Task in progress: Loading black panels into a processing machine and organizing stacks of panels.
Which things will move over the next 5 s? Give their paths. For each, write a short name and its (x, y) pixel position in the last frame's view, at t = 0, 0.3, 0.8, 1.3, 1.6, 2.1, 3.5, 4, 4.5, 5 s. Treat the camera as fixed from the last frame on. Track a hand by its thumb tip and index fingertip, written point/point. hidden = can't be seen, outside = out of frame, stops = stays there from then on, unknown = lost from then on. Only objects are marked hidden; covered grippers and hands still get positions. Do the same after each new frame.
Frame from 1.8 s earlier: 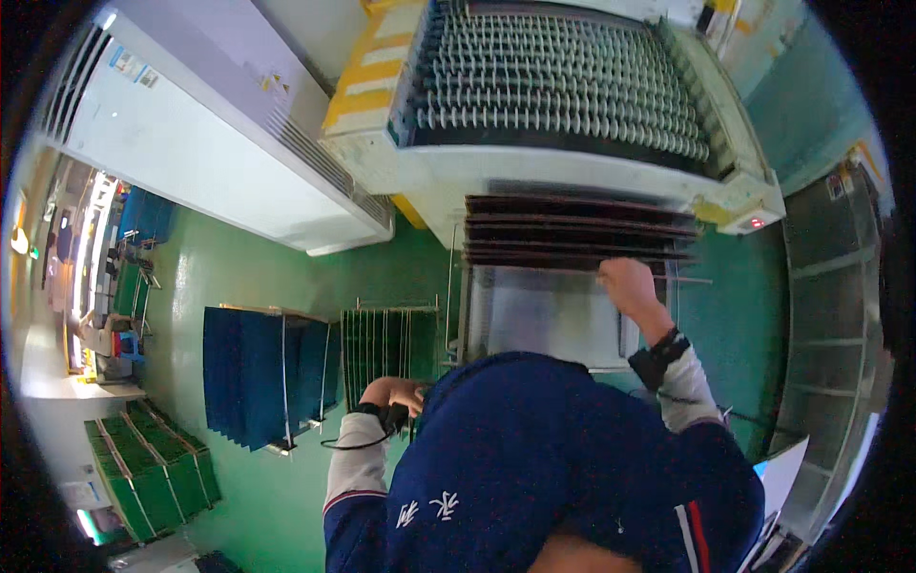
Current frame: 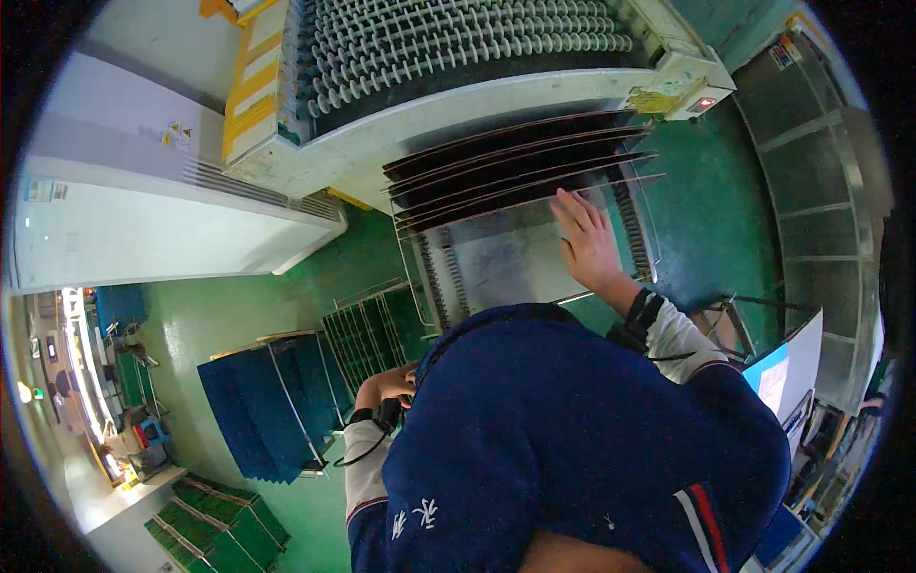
black copper-edged panel: (522, 206) (522, 206) (522, 206) (515, 214) (504, 210) (511, 206) (471, 35) (474, 6) outside outside
left hand: (423, 391)/(422, 362) (423, 392)/(421, 361) (423, 395)/(426, 361) (426, 399)/(426, 364) (431, 400)/(433, 372) (446, 402)/(442, 373) (434, 390)/(437, 366) (407, 391)/(415, 382) (418, 395)/(423, 388) (419, 397)/(423, 389)
right hand: (568, 241)/(556, 206) (563, 233)/(554, 196) (567, 230)/(558, 208) (557, 222)/(557, 211) (560, 224)/(553, 204) (545, 200)/(550, 194) (581, 93)/(580, 88) (538, 47)/(544, 56) (484, 23)/(478, 36) (461, 39)/(466, 17)

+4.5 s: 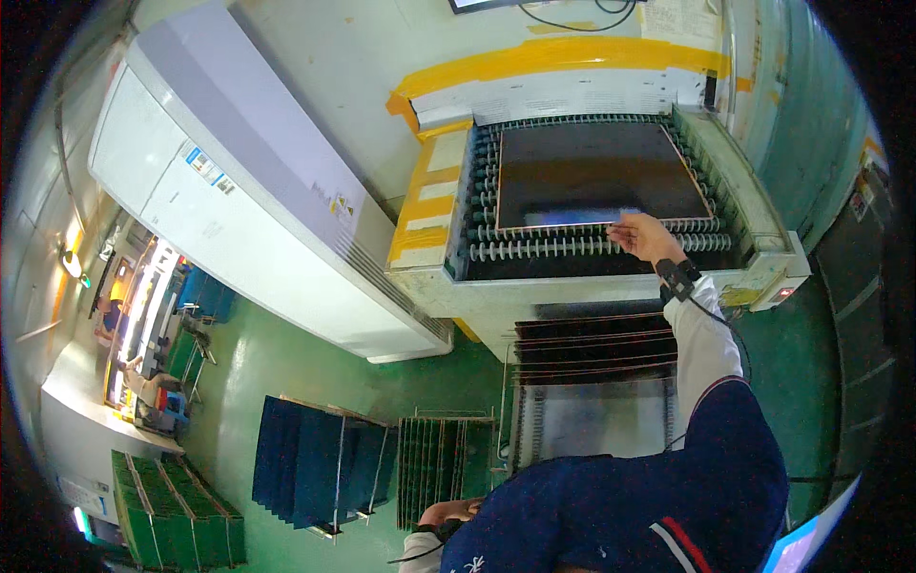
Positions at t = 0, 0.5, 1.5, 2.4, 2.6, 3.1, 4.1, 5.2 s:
black copper-edged panel: (595, 175) (588, 164) (525, 212) (525, 212) (525, 212) hidden hidden hidden
black copper-edged panel: (594, 377) (594, 377) (594, 377) (551, 422) (552, 419) (546, 404) (543, 396) (692, 314)
left hand: (463, 508)/(469, 504) (464, 509)/(469, 505) (496, 513)/(495, 498) (492, 500)/(489, 501) (497, 506)/(500, 509) (507, 513)/(512, 511) (502, 507)/(504, 512) (482, 483)/(486, 474)
right hand: (622, 212)/(615, 222) (602, 222)/(609, 201) (614, 299)/(605, 283) (604, 373)/(602, 353) (600, 371)/(598, 352) (591, 361)/(592, 341) (576, 357)/(574, 342) (722, 328)/(728, 292)

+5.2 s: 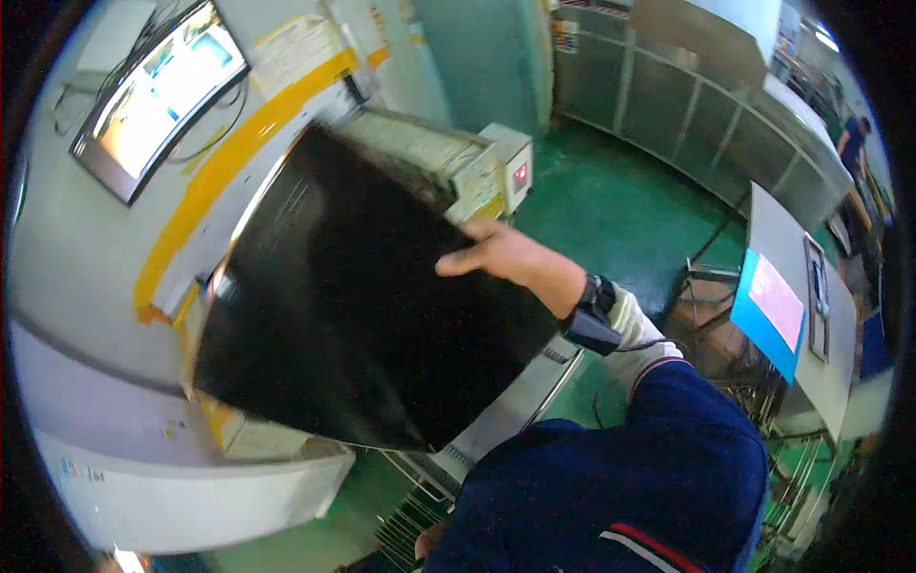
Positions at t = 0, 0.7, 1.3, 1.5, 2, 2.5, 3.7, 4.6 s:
black copper-edged panel: (365, 301) (354, 299) (334, 254) (324, 252) (320, 247) (309, 240) (285, 227) (285, 227)
black copper-edged panel: (424, 380) (424, 380) (424, 380) (424, 380) (424, 380) (424, 380) (424, 380) (443, 390)
left hand: (453, 524)/(451, 515) (483, 545)/(475, 533) (463, 554)/(460, 547) (462, 553)/(459, 545) (479, 535)/(474, 527) (495, 543)/(482, 528) (520, 537)/(499, 524) (548, 533)/(531, 520)
right hand: (443, 265)/(429, 233) (417, 245)/(409, 242) (379, 246)/(376, 252) (374, 255)/(373, 267) (356, 276)/(350, 256) (343, 265)/(337, 243) (462, 393)/(438, 387) (442, 367)/(428, 359)

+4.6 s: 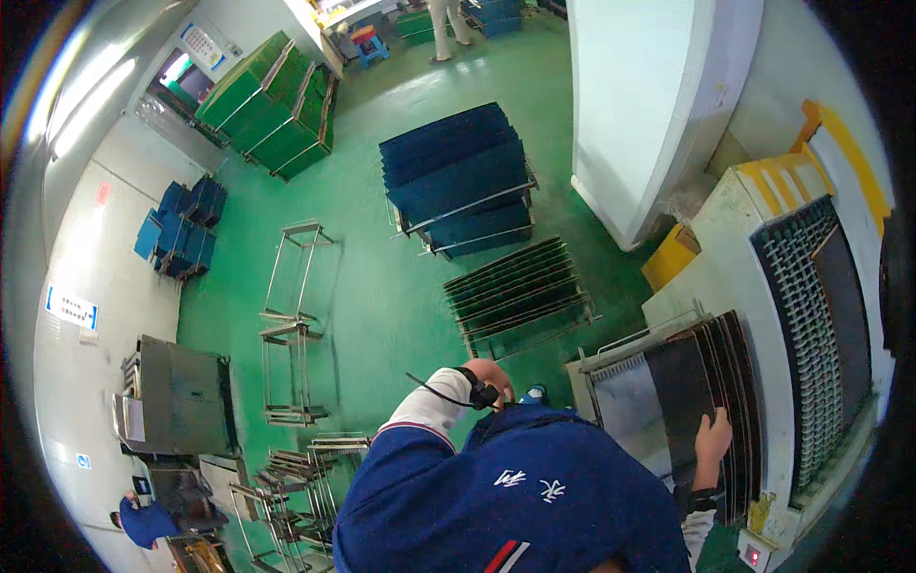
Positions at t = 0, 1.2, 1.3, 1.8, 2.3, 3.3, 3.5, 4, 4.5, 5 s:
black copper-edged panel: (687, 408) (685, 407) (683, 406) (699, 413) (804, 400) (837, 382) (843, 382) (834, 368) stops
black copper-edged panel: (720, 397) (720, 397) (720, 397) (720, 397) (720, 397) (720, 397) (720, 397) (720, 397) (696, 412) (692, 414)
left hand: (491, 412)/(510, 400) (481, 416)/(503, 404) (487, 418)/(510, 406) (496, 423)/(516, 414) (501, 430)/(529, 414) (494, 427)/(519, 412) (491, 425)/(519, 411) (493, 427)/(521, 414) (502, 430)/(527, 417) (497, 434)/(517, 415)
right hand: (706, 420)/(717, 410) (718, 414)/(733, 408) (712, 416)/(727, 409) (745, 415)/(757, 413) (797, 500)/(813, 486) (787, 428)/(775, 424) (790, 424)/(776, 418) (786, 420)/(773, 415) (727, 424)/(732, 415) (725, 416)/(733, 406)

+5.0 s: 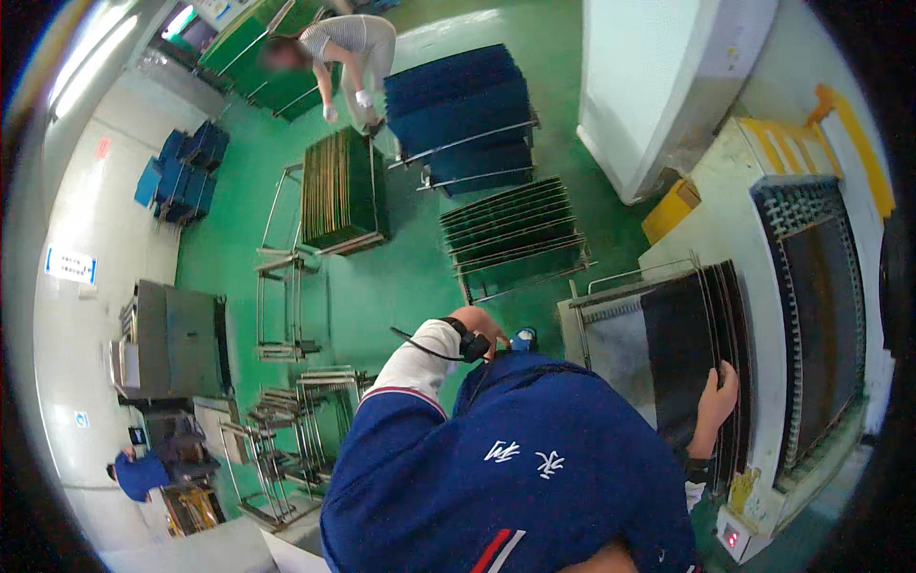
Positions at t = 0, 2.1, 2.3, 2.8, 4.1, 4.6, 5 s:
black copper-edged panel: (683, 365) (680, 356) (681, 356) (681, 358) (779, 355) (806, 364) (809, 371)
right hand: (716, 372)/(725, 363) (704, 380)/(716, 380) (705, 381)/(717, 378) (709, 378)/(722, 373) (780, 468)/(793, 452) (774, 445)/(774, 439) (768, 414)/(764, 409)

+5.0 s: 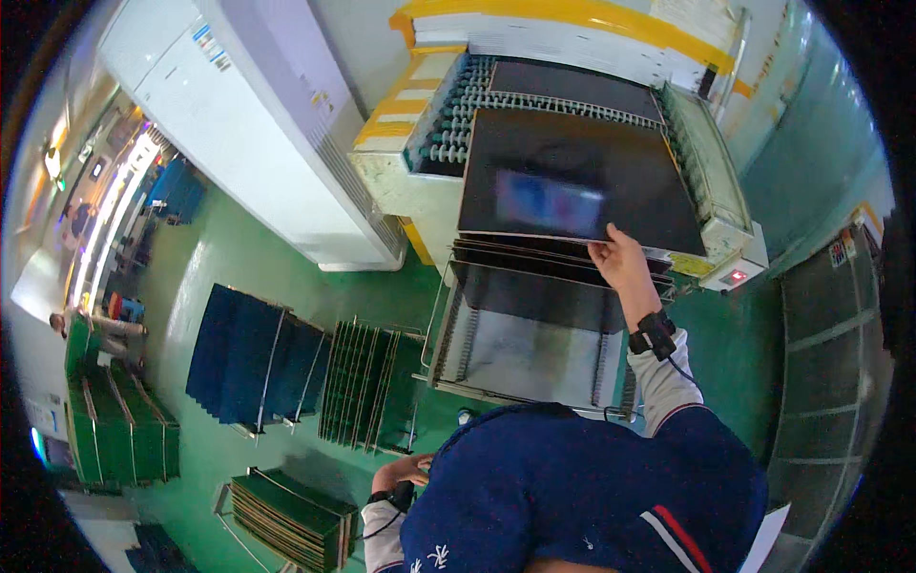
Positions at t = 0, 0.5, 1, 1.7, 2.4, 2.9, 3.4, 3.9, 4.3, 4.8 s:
black copper-edged panel: (575, 179) (581, 159) (574, 148) (545, 142) stops
right hand: (611, 226)/(605, 229) (593, 216)/(587, 223) (588, 205)/(582, 214) (550, 256)/(550, 258) (567, 285)/(573, 274) (567, 287)/(570, 268) stops

